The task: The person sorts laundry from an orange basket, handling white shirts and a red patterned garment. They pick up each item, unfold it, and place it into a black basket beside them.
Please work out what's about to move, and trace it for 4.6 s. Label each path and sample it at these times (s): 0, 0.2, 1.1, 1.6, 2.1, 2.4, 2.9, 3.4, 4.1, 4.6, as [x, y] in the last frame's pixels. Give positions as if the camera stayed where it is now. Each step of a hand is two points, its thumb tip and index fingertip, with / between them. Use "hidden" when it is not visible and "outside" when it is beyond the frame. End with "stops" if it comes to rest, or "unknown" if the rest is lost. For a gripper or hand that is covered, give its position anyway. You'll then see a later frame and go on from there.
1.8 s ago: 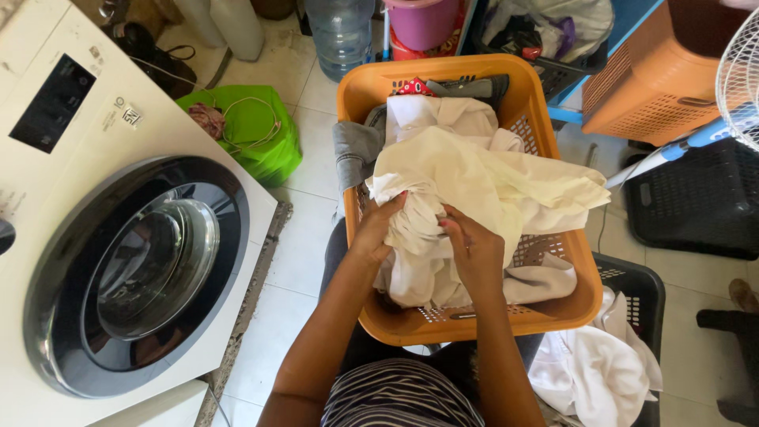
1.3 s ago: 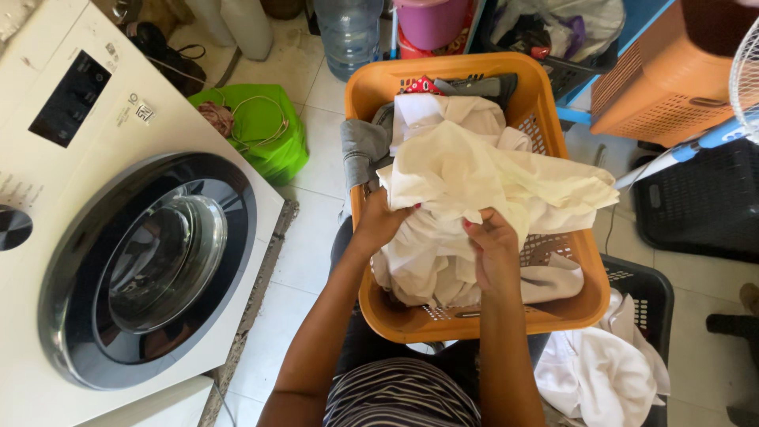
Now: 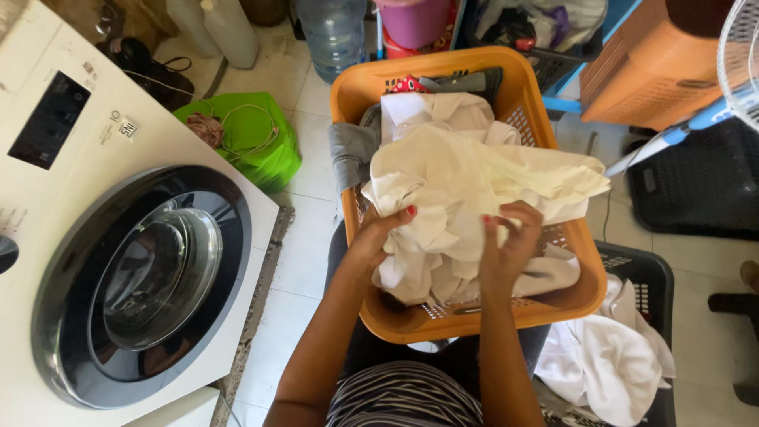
cream-white buttoned garment: [457, 192] [463, 192] [455, 204] [213, 168] [394, 211] [417, 232] [445, 257] [423, 247] [412, 263] [412, 266]
left hand: [414, 213]/[413, 193] [423, 213]/[422, 195] [351, 189]/[352, 184] [219, 221]/[178, 166] [432, 187]/[440, 140] [431, 173]/[426, 102] [460, 224]/[468, 161] [444, 216]/[447, 180] [425, 207]/[439, 202] [439, 237]/[443, 213]
right hand: [483, 218]/[489, 213] [449, 232]/[455, 212] [630, 251]/[650, 244] [371, 156]/[355, 127] [455, 188]/[468, 157] [557, 171]/[553, 155] [548, 150]/[546, 139] [499, 220]/[493, 185] [448, 232]/[449, 222] [453, 240]/[447, 238]

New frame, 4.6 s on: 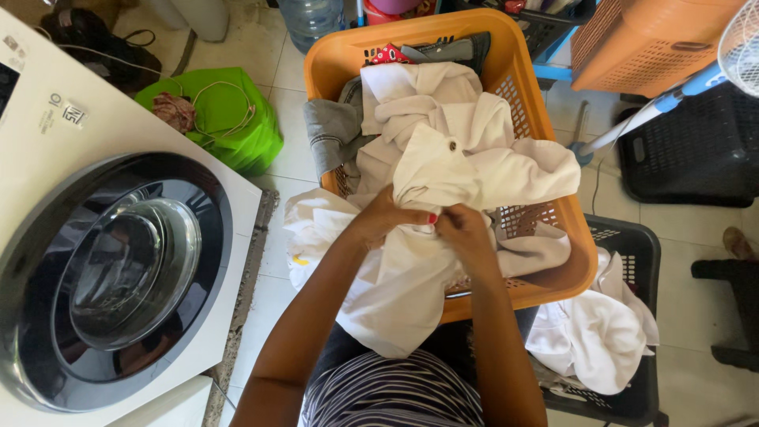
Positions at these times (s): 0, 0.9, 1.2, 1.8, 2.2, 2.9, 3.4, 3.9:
cream-white buttoned garment: [401, 249] [405, 248] [403, 251] [404, 250] [392, 254] [389, 251] [444, 235] [411, 251]
left hand: [428, 219]/[431, 193] [421, 203]/[414, 180] [411, 215]/[413, 187] [418, 224]/[424, 205] [409, 214]/[402, 185] [410, 197]/[393, 170] [392, 240]/[386, 205] [468, 207]/[485, 122]
right hand: [442, 221]/[436, 219] [460, 217]/[464, 226] [454, 226]/[468, 221] [462, 224]/[478, 219] [463, 225]/[478, 206] [437, 212]/[436, 210] [717, 228]/[707, 215] [497, 188]/[499, 181]

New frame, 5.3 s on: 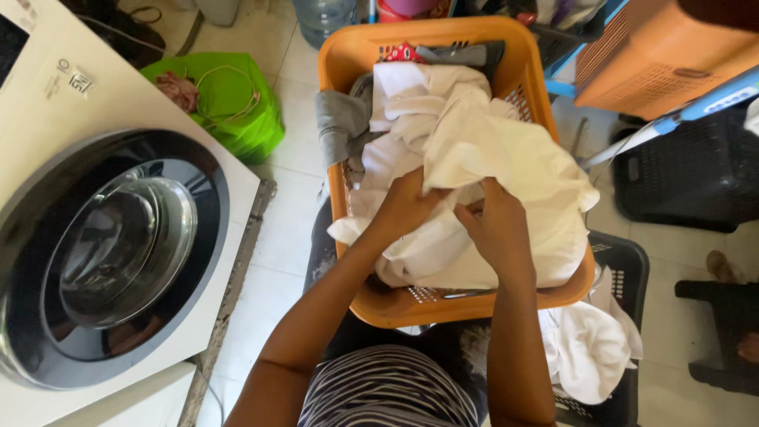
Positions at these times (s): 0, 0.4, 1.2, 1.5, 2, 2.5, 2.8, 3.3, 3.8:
cream-white buttoned garment: [504, 184] [496, 191] [488, 211] [490, 209] [486, 209] [486, 236] [496, 221] [615, 335] [592, 345]
left hand: [451, 187]/[444, 157] [417, 199]/[439, 185] [427, 221]/[435, 203] [443, 234]/[442, 209] [443, 234]/[439, 212] [386, 238]/[367, 199] [444, 277]/[451, 208] [407, 257]/[418, 231] [395, 230]/[400, 208]
right hand: [457, 207]/[473, 183] [457, 205]/[463, 190] [498, 204]/[489, 210] [508, 214]/[496, 215] [496, 225]/[506, 224] [651, 311]/[661, 319] [467, 309]/[490, 276] [672, 421]/outside [568, 346]/[594, 334]

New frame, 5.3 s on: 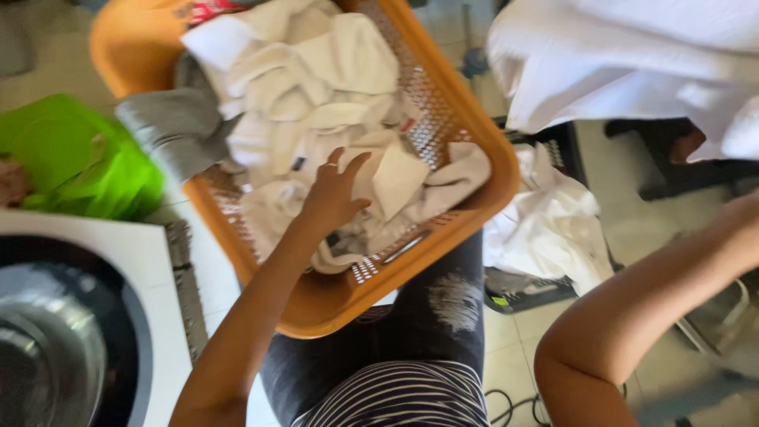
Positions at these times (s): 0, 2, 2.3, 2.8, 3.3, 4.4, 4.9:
white shirt: hidden [602, 166] [491, 274] stops
white garment with black label: [356, 130] [356, 130] [361, 124] [362, 157] [364, 164] [365, 111] [479, 114]
left hand: [368, 205]/[367, 153] [340, 174]/[335, 144] [356, 157]/[346, 135] [333, 128]/[319, 129] [329, 100]/[332, 88] [355, 111]/[363, 58] [441, 155]/[440, 93]

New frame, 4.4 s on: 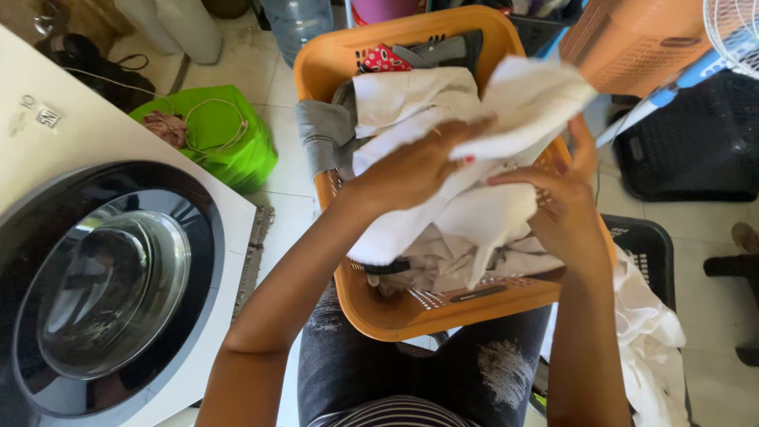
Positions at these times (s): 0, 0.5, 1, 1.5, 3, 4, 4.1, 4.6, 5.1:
white garment with black label: [498, 160] [598, 193] [710, 246] [564, 290] [589, 323] stops
beige garment: [498, 261] [498, 261] [498, 261] [498, 261] [496, 252] [541, 243] stops
grey-green trousers: [326, 133] [326, 133] [326, 133] [326, 133] [326, 133] [446, 137] [458, 148] [501, 145] [531, 117]
blue denim jeans: hidden hidden hidden hidden hidden [406, 66] [406, 66] [471, 4] [392, 58]
left hand: [471, 161]/[494, 122] [538, 222]/[557, 168] [530, 297]/[545, 265] [533, 350]/[552, 341] [441, 287]/[452, 270] [488, 283]/[474, 268] [478, 277]/[468, 255] [463, 72]/[430, 34] [355, 35]/outside
right hand: [518, 194]/[506, 174] [579, 201]/[621, 172] [689, 294]/[732, 260] [545, 302]/[552, 281] [489, 279]/[499, 236] [452, 240]/[462, 232] [478, 249]/[486, 243] [616, 239]/[579, 235] outside

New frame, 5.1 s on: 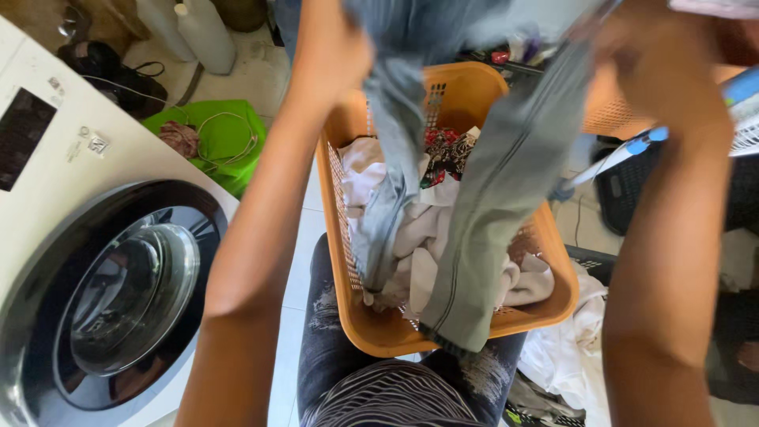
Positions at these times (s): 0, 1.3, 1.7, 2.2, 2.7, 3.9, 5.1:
beige garment: [516, 282] [575, 144] [519, 281] [503, 250] stops
grey-green trousers: [504, 190] [450, 283] stops
blue denim jeans: [397, 107] [383, 264] stops
red patterned garment: [445, 154] [525, 209] [497, 183] [447, 177] [438, 125] [492, 83] [493, 195]
left hand: [366, 81]/[347, 13] [446, 151]/[457, 157] [484, 111]/[496, 92] [414, 113]/[448, 65] [345, 144]/[344, 102] [432, 16]/outside [427, 155]/[437, 126]
right hand: [594, 73]/[582, 49] [625, 221]/[622, 227] [576, 262]/[577, 259] [451, 168]/[470, 118] unknown

